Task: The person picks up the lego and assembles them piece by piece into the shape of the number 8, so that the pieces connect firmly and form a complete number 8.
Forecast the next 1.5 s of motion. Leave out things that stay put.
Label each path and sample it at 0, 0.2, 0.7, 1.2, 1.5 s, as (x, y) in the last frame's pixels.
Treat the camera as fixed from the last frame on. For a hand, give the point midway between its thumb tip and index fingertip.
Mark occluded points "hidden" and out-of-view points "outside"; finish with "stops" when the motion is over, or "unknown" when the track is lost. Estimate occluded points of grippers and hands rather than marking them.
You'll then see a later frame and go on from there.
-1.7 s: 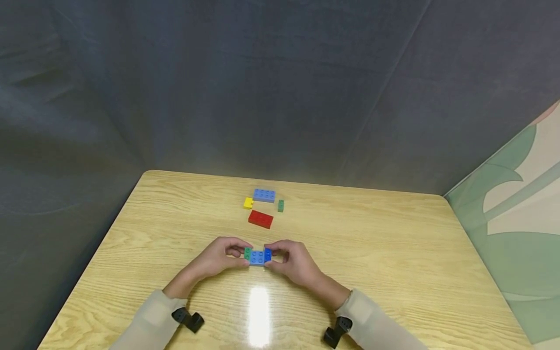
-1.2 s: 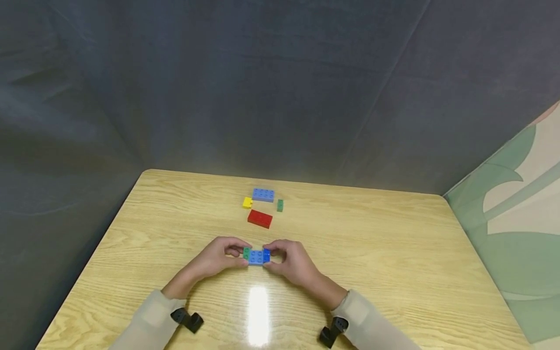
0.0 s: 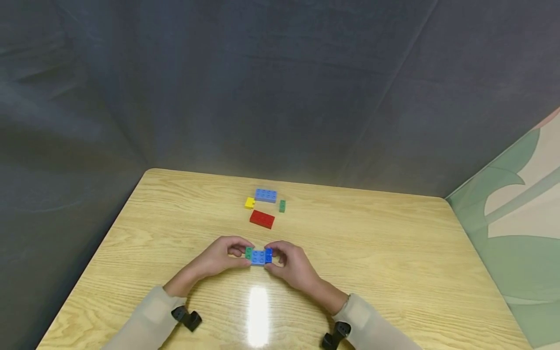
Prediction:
right hand: (271, 258) (271, 257) (272, 250) (278, 226) (275, 221)

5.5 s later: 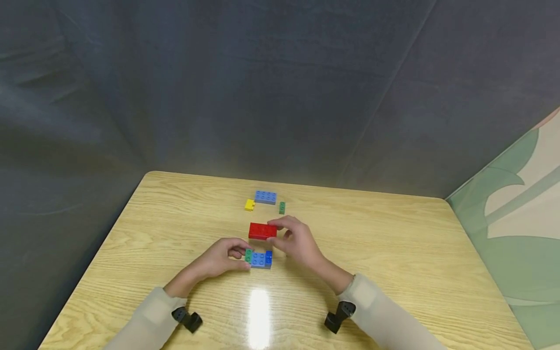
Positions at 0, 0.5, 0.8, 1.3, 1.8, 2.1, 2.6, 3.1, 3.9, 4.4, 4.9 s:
large red lego brick: hidden (263, 243) (261, 249) (260, 253) stops

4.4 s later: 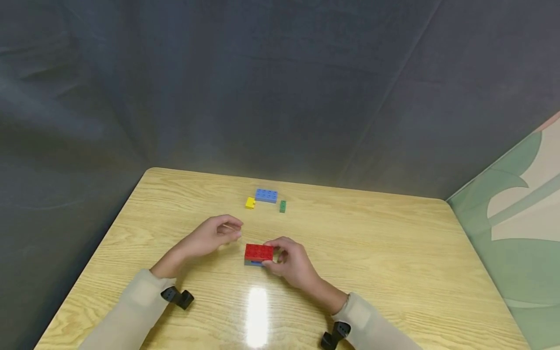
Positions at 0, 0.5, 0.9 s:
left hand: (248, 230) (253, 203) (257, 200)

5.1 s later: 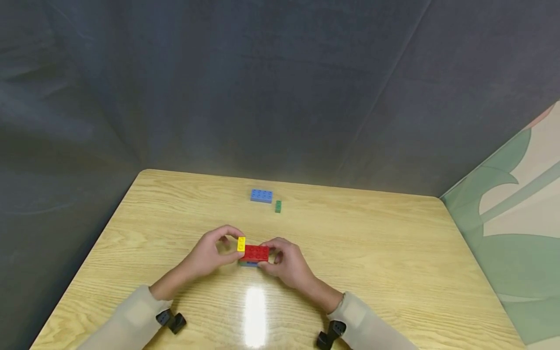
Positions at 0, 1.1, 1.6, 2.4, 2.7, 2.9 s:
right hand: (265, 257) (265, 258) (266, 258) (265, 258) (270, 244) (277, 230)

